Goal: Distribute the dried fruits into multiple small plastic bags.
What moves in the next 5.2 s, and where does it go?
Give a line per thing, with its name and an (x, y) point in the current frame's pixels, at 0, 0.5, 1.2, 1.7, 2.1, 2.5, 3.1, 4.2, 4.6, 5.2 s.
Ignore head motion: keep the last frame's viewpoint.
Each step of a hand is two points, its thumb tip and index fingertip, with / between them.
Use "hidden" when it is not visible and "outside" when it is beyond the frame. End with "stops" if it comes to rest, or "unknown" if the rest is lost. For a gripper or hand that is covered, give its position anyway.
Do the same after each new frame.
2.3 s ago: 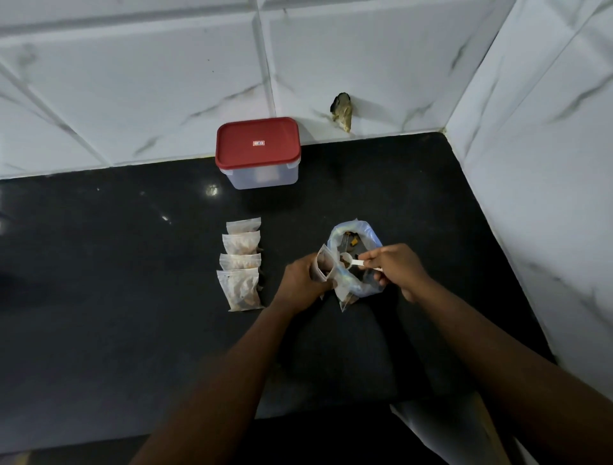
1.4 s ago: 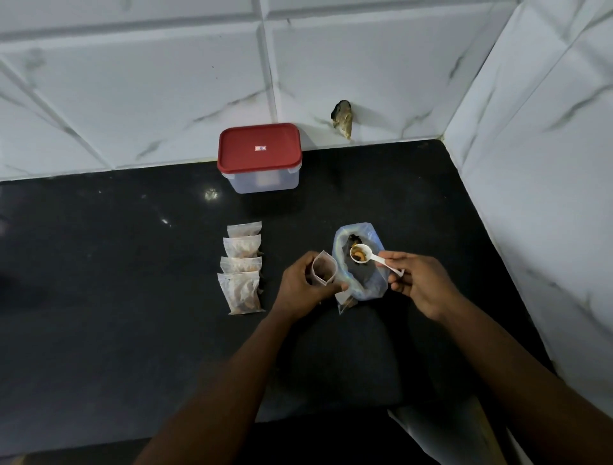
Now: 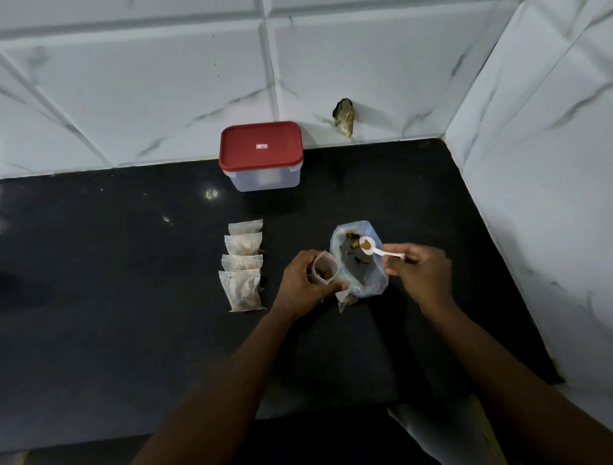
white plastic measuring spoon: (377, 251) (365, 257) (359, 270) (355, 269) (353, 262) (368, 254) (329, 279) (365, 263) (359, 268) (353, 271)
left hand: (345, 284)/(330, 256) (345, 287)/(331, 261) (336, 284)/(329, 273) (333, 283)/(330, 275) (334, 285)/(330, 274) (339, 285)/(330, 264) (339, 289)/(325, 261) (332, 290)/(326, 274) (333, 290)/(323, 279) (331, 290)/(328, 279)
right hand: (387, 258)/(386, 246) (369, 262)/(362, 255) (369, 272)/(361, 265) (363, 272)/(360, 267) (360, 266)/(358, 262) (380, 259)/(375, 254) (345, 287)/(334, 277) (371, 263)/(362, 251) (369, 263)/(361, 257) (362, 269)/(359, 268)

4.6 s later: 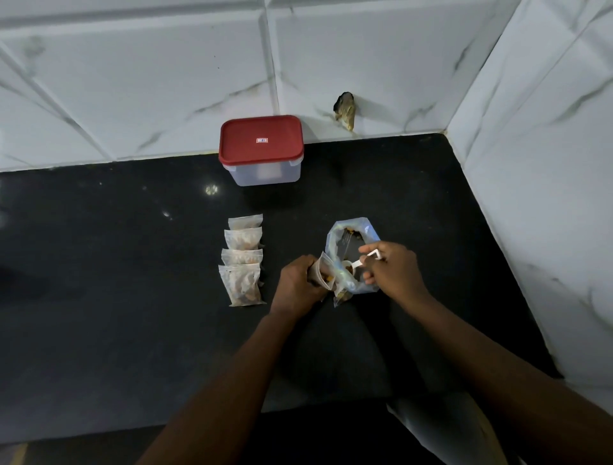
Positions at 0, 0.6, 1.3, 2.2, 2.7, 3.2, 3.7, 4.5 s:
white plastic measuring spoon: (359, 263) (354, 266) (375, 249) (331, 274) (355, 255) (366, 246) (341, 265) (366, 251)
left hand: (333, 285)/(323, 274) (331, 285)/(328, 274) (340, 276)/(331, 263) (335, 281)/(328, 262) (328, 288)/(326, 265) (334, 282)/(329, 258) (338, 284)/(330, 251) (328, 288)/(325, 254)
right hand: (369, 258)/(362, 252) (362, 264)/(359, 263) (388, 253)/(385, 249) (348, 291)/(335, 280) (372, 262)/(366, 258) (383, 254)/(378, 250) (351, 279)/(347, 265) (381, 262)/(380, 254)

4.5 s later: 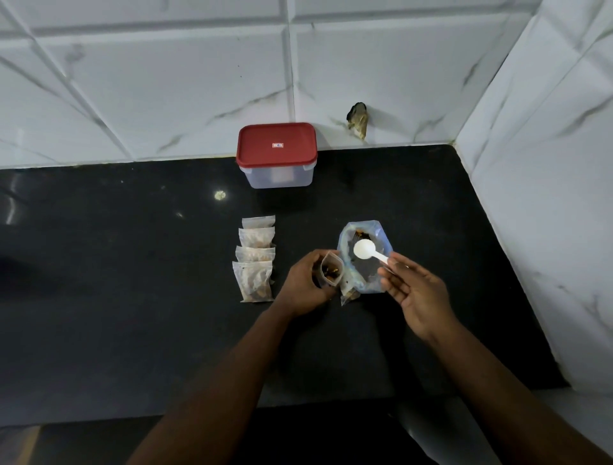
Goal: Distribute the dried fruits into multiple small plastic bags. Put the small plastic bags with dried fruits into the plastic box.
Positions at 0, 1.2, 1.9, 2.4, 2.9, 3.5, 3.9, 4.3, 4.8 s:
white plastic measuring spoon: (374, 254) hidden (378, 277) (378, 277) (378, 277) (378, 277) (378, 277) (378, 277) (373, 275)
small clear plastic bag: (331, 271) (328, 290) (301, 294) (260, 302) (251, 301) stops
left hand: (337, 287)/(336, 255) (332, 285)/(325, 279) (295, 282)/(297, 279) (245, 288)/(248, 292) (238, 287)/(238, 287) (243, 266)/(242, 261) (286, 254)/(289, 250) (344, 257)/(340, 253) (348, 261)/(336, 255)
right hand: (390, 263)/(389, 255) (345, 280)/(344, 276) (311, 282)/(309, 277) (273, 287)/(271, 289) (260, 287)/(266, 283) (274, 275)/(276, 268) (330, 253)/(329, 245) (390, 262)/(390, 254) (385, 289)/(389, 278)

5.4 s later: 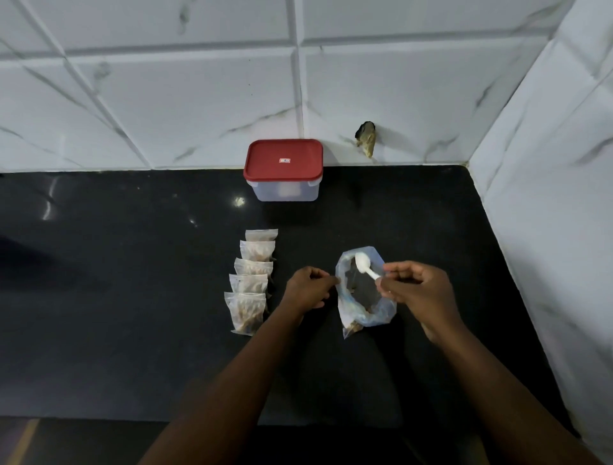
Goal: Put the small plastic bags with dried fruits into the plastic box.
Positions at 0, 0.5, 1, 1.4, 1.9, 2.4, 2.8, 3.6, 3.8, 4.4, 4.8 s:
white plastic measuring spoon: (370, 271) (354, 204) (343, 185) stops
large zip bag with blue seal: (365, 290) (364, 286) (364, 286) (364, 286) (364, 286) (364, 286) (364, 282) (351, 280) (349, 278) (349, 269) (343, 273)
left hand: (336, 275)/(329, 275) (337, 266)/(332, 265) (339, 237)/(336, 231) (336, 221)/(335, 217) (336, 216)/(335, 212) (349, 250)/(345, 240) (347, 273)/(349, 270) (330, 263)/(322, 272) (333, 286)/(329, 275) (309, 259)/(313, 247) (306, 273)/(307, 266)
right hand: (379, 284)/(384, 270) (357, 214)/(361, 205) (347, 193)/(347, 186) (341, 192)/(343, 185) (341, 198)/(344, 193) (372, 240)/(375, 229) (379, 271)/(385, 273) (377, 279)/(378, 280) (377, 272)/(378, 291) (379, 273)/(382, 268) (370, 281)/(366, 268)

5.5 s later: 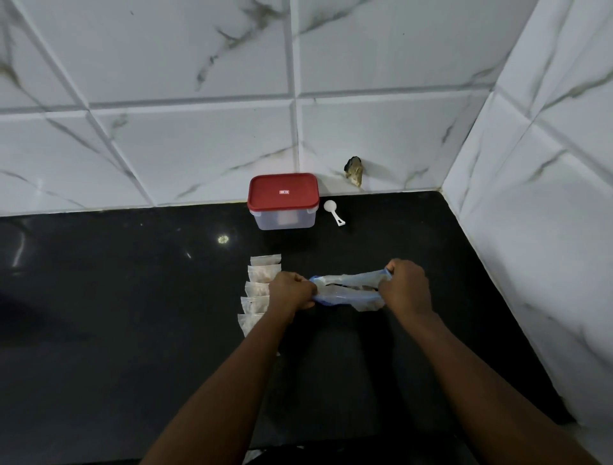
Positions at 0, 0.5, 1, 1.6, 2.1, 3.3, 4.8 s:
large zip bag with blue seal: (351, 290) (356, 283) (344, 283) (342, 281) (341, 272) stops
left hand: (314, 289)/(311, 285) (326, 276)/(324, 271) (311, 272)/(301, 266) (303, 272)/(306, 263) (295, 257)/(298, 257) (290, 261)/(290, 260) (297, 276)/(295, 275)
right hand: (383, 282)/(383, 275) (379, 273)/(379, 271) (382, 269)/(370, 272) (376, 267)/(377, 264) (374, 261)/(375, 258) (366, 270)/(367, 258) (380, 280)/(382, 274)

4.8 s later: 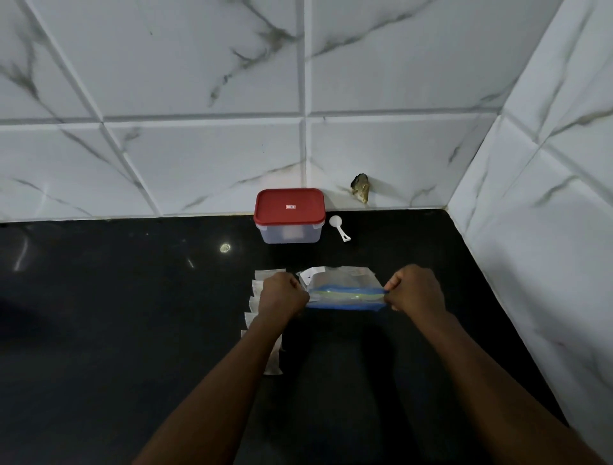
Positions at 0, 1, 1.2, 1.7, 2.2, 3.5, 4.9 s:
large zip bag with blue seal: (343, 289) (343, 283) (348, 279) (347, 277) (353, 283) (358, 279) (367, 270)
left hand: (301, 292)/(299, 291) (294, 276)/(294, 273) (301, 274)/(304, 271) (292, 266)/(294, 253) (316, 271)/(321, 265) (309, 287)/(314, 266) (303, 277)/(309, 272)
right hand: (385, 299)/(387, 293) (386, 290)/(381, 280) (399, 266)/(393, 266) (388, 276)/(385, 259) (392, 272)/(393, 267) (346, 247)/(344, 246) (381, 225)/(380, 225)

